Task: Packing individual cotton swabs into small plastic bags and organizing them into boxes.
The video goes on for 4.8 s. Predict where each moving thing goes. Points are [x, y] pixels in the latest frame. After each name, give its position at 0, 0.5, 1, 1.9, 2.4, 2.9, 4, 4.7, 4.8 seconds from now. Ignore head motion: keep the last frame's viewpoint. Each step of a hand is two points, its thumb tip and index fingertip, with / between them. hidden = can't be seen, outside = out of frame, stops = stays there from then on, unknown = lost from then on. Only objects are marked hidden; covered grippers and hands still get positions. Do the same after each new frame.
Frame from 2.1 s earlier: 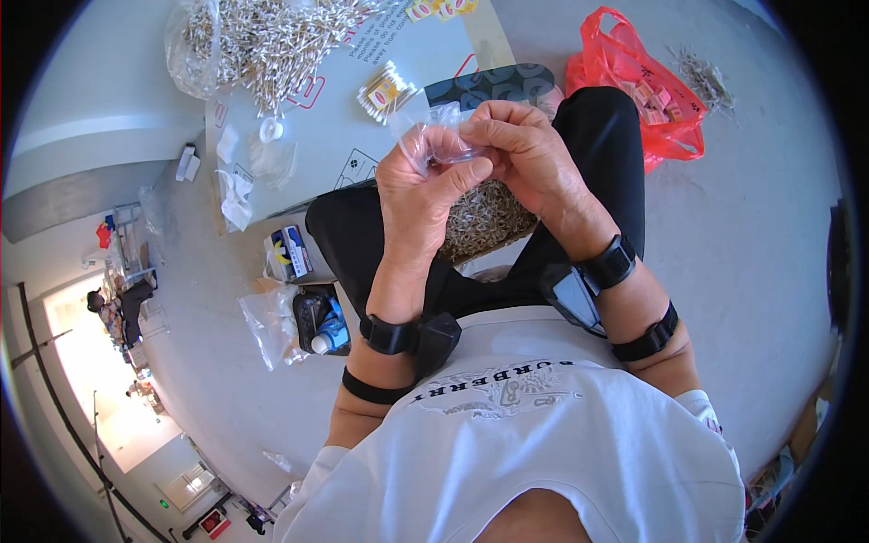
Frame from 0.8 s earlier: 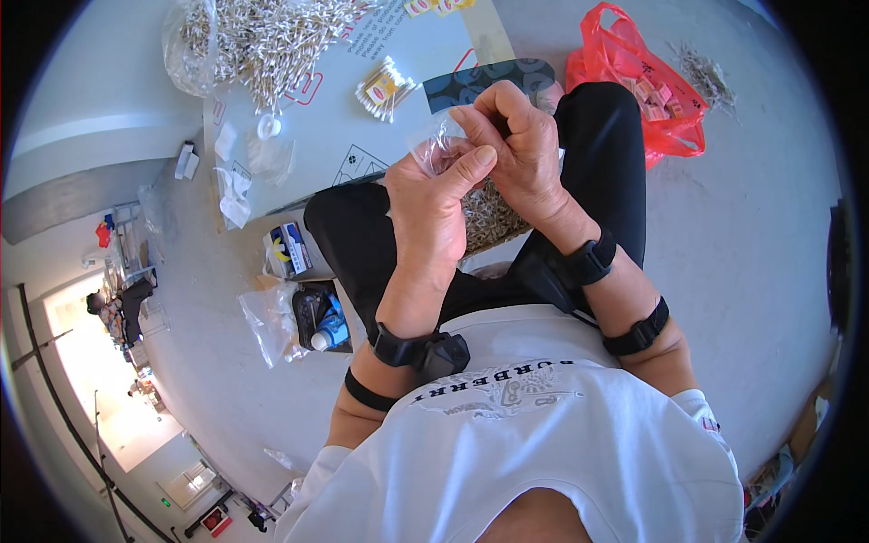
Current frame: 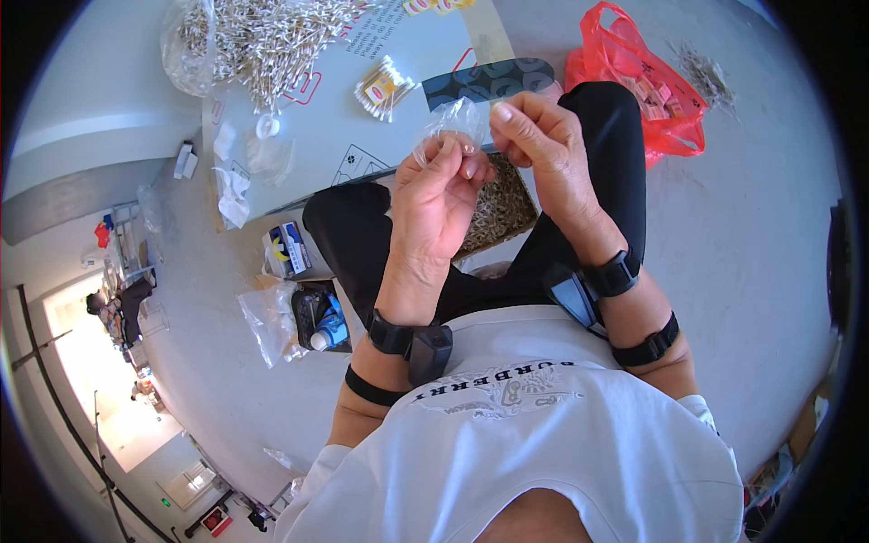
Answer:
small clear plastic zip bag: [455, 126] [450, 131] [451, 127] [442, 131] [443, 129] [449, 128] [486, 91] [461, 118] [462, 119]
left hand: [449, 142]/[464, 152] [483, 155]/[471, 145] [451, 154]/[455, 154] [487, 163]/[470, 150] [481, 156]/[474, 140] [496, 151]/[490, 150] [392, 133]/[393, 147] [429, 127]/[436, 120] [436, 126]/[445, 121]
right hand: [499, 109]/[499, 127] [477, 129]/[485, 141] [487, 119]/[489, 136] [507, 118]/[498, 141] [502, 127]/[493, 144] [491, 112]/[488, 136] [548, 101]/[552, 95] [527, 111]/[519, 92] [506, 114]/[489, 106]

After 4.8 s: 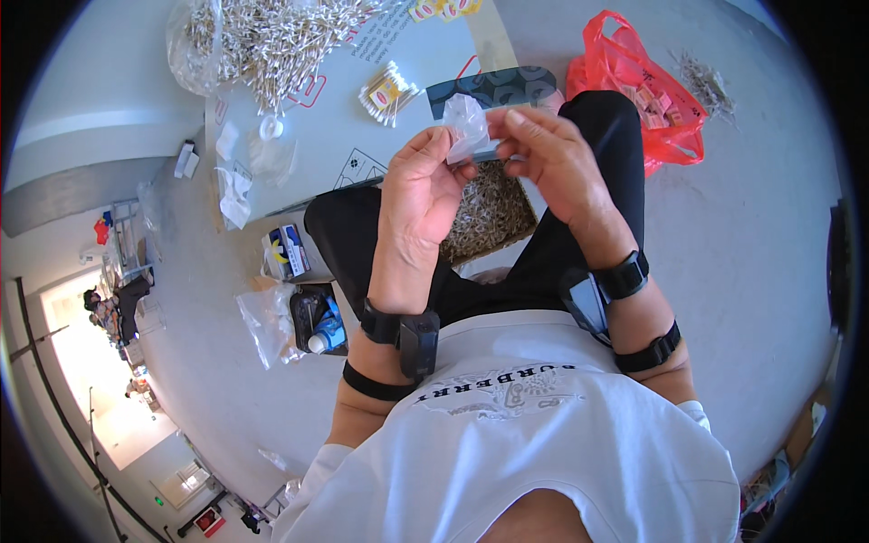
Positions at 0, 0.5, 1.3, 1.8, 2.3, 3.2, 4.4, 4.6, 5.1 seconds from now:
small clear plastic zip bag: [466, 126] [442, 147] [448, 141] [444, 123] [444, 121] [444, 133] [477, 169] [474, 163] [459, 153]
left hand: [440, 133]/[449, 127] [446, 141]/[449, 137] [455, 150]/[447, 157] [402, 121]/[413, 127] [378, 121]/[403, 132] [392, 87]/[400, 97] [481, 175]/[467, 169] [472, 171]/[464, 166] [432, 152]/[437, 158]
right hand: [509, 122]/[493, 114] [498, 133]/[477, 114] [575, 125]/[489, 78] [570, 109]/[485, 73] [574, 105]/[472, 86] [556, 103]/[465, 112] [499, 151]/[503, 149] [501, 161]/[500, 151] [505, 138]/[488, 130]

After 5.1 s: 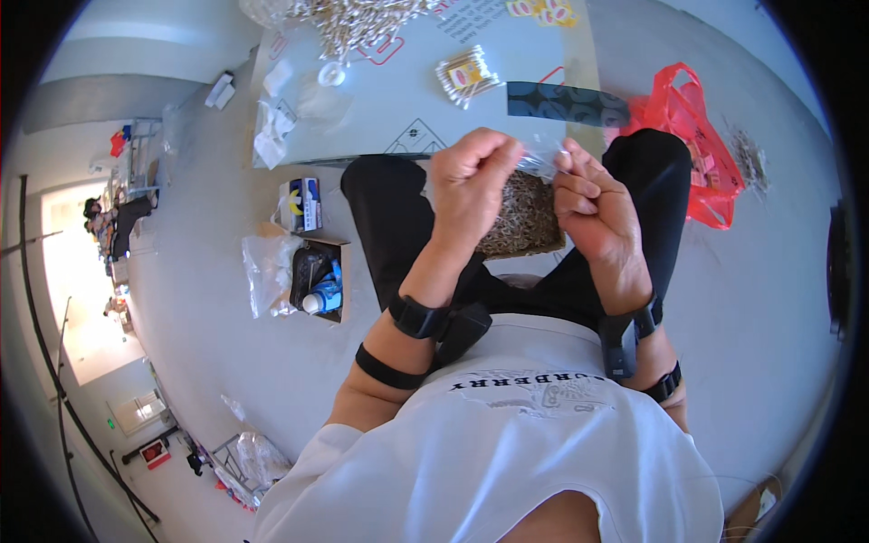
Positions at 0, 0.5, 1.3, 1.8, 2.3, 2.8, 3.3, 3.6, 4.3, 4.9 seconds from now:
small clear plastic zip bag: [539, 156] [543, 141] [545, 139] [544, 136] [546, 147] [549, 158] [534, 158] [537, 161] [530, 172] [546, 167]
left hand: [516, 147]/[518, 153] [540, 122]/[535, 131] [515, 138]/[519, 124] [506, 122]/[509, 123] [510, 125]/[509, 131] [528, 138]/[523, 136] [542, 141]/[537, 136] [546, 149]/[540, 141] [542, 148]/[536, 143] [535, 122]/[541, 133]
right hand: [584, 156]/[570, 143] [574, 155]/[558, 140] [593, 148]/[571, 133] [598, 147]/[576, 127] [583, 156]/[572, 140] [556, 156]/[558, 140] [577, 139]/[578, 131] [580, 142]/[581, 134] [590, 130]/[583, 126] [566, 134]/[560, 135]

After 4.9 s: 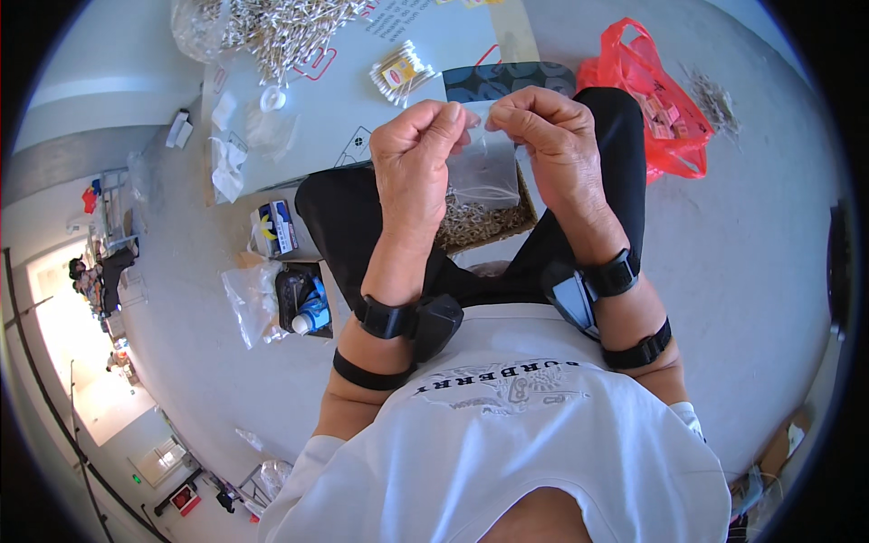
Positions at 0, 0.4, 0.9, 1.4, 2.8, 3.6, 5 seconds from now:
small clear plastic zip bag: [482, 153] [473, 135] [483, 143] [479, 157] [450, 125] [496, 123] [521, 143]
left hand: [461, 109]/[470, 120] [468, 116]/[466, 116] [473, 125]/[464, 125] [471, 129]/[459, 131] [410, 104]/[406, 114] [455, 130]/[466, 139] [524, 124]/[521, 124]
right hand: [497, 114]/[492, 117] [512, 105]/[511, 108] [552, 90]/[552, 92] [568, 69]/[556, 79] [520, 113]/[512, 121] [521, 121]/[520, 122] [550, 125]/[547, 132]

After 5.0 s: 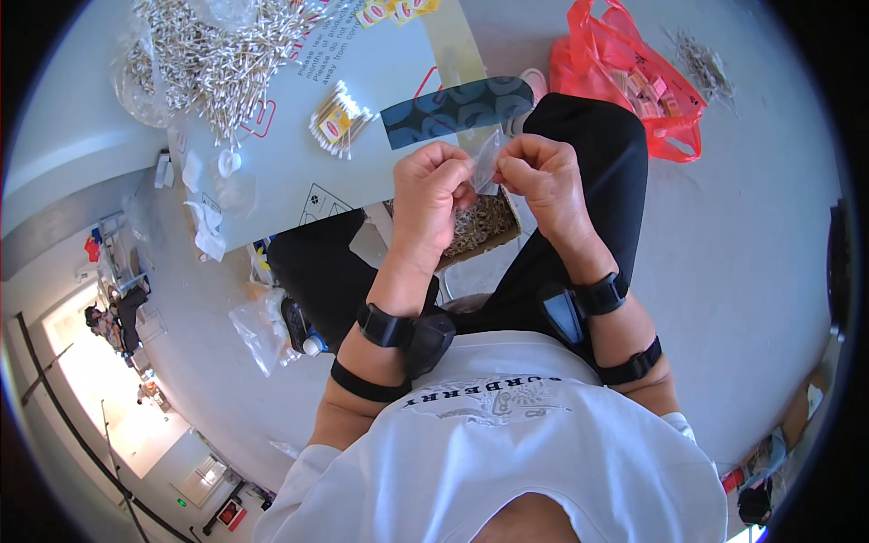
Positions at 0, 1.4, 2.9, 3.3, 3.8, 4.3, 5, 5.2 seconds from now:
small clear plastic zip bag: [485, 160] [516, 163] [700, 211] [549, 226] [447, 226] [473, 220] [516, 169] [519, 172]
left hand: [469, 166]/[466, 166] [470, 276]/[466, 268] [488, 257]/[483, 254] [539, 244]/[541, 225] [451, 246]/[444, 247] [433, 254]/[440, 250] [524, 209]/[504, 207] [518, 196]/[505, 197]
right hand: [500, 161]/[498, 168] [521, 173]/[518, 160] [694, 201]/[699, 207] [565, 229]/[581, 228] [526, 189]/[532, 193] [501, 199]/[495, 218] [528, 178]/[518, 186] [530, 180]/[518, 184]

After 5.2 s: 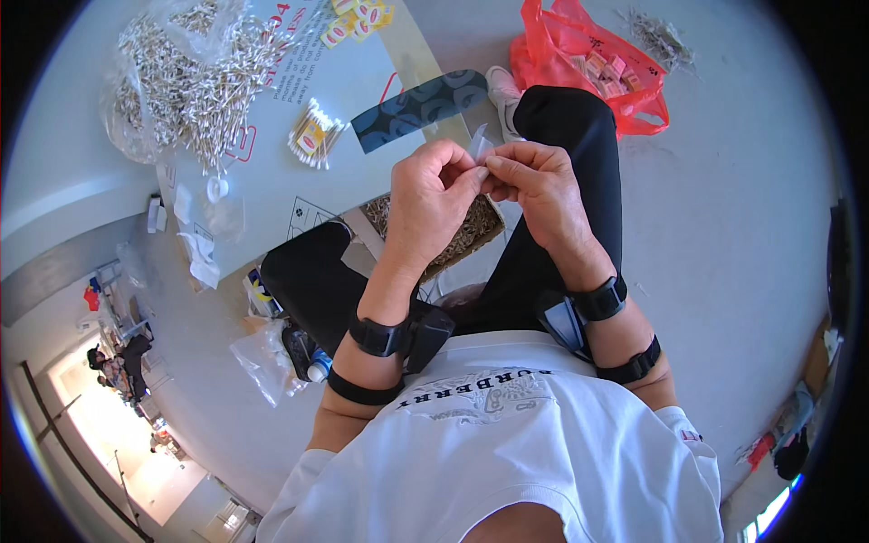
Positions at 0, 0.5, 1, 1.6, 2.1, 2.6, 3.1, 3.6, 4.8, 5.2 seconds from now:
small clear plastic zip bag: [481, 149] [480, 169] [481, 165] [476, 163] [477, 167] [479, 155] [477, 148] [529, 61] [459, 124] [482, 121]
left hand: [484, 171]/[472, 174] [475, 170]/[468, 177] [480, 158]/[473, 163] [472, 151]/[472, 161] [472, 151]/[472, 162] [474, 158]/[471, 161] [471, 141]/[474, 134] [494, 50]/[489, 50] [369, 163]/[360, 160] [215, 254]/[199, 248]
right hand: [492, 154]/[482, 160] [487, 157]/[482, 167] [487, 156]/[483, 164] [489, 154]/[484, 162] [487, 158]/[482, 168] [486, 156]/[482, 165] [483, 168]/[485, 170] [532, 78]/[511, 91] [458, 132]/[433, 137] [479, 132]/[458, 136]

